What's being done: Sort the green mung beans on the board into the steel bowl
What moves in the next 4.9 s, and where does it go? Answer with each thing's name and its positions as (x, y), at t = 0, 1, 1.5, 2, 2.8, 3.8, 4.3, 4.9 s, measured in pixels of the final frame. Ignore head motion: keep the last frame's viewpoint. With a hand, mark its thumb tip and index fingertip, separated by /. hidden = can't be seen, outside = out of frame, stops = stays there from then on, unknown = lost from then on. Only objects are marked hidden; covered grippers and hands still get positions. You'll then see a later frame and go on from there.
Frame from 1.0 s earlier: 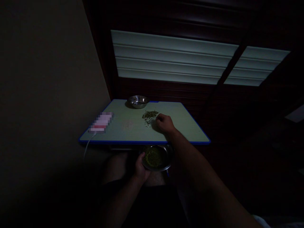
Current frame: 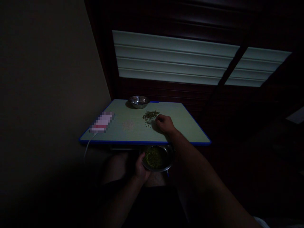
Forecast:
small clear plastic scraper: (153, 121) (152, 122) (149, 122) (146, 126) (154, 124) (152, 136) (153, 136) (156, 121)
right hand: (157, 121)/(155, 122) (155, 122)/(154, 122) (153, 122)/(151, 121) (151, 124)/(150, 125) (158, 122)/(159, 124) (156, 135)/(157, 135) (157, 135)/(157, 135) (158, 122)/(160, 121)

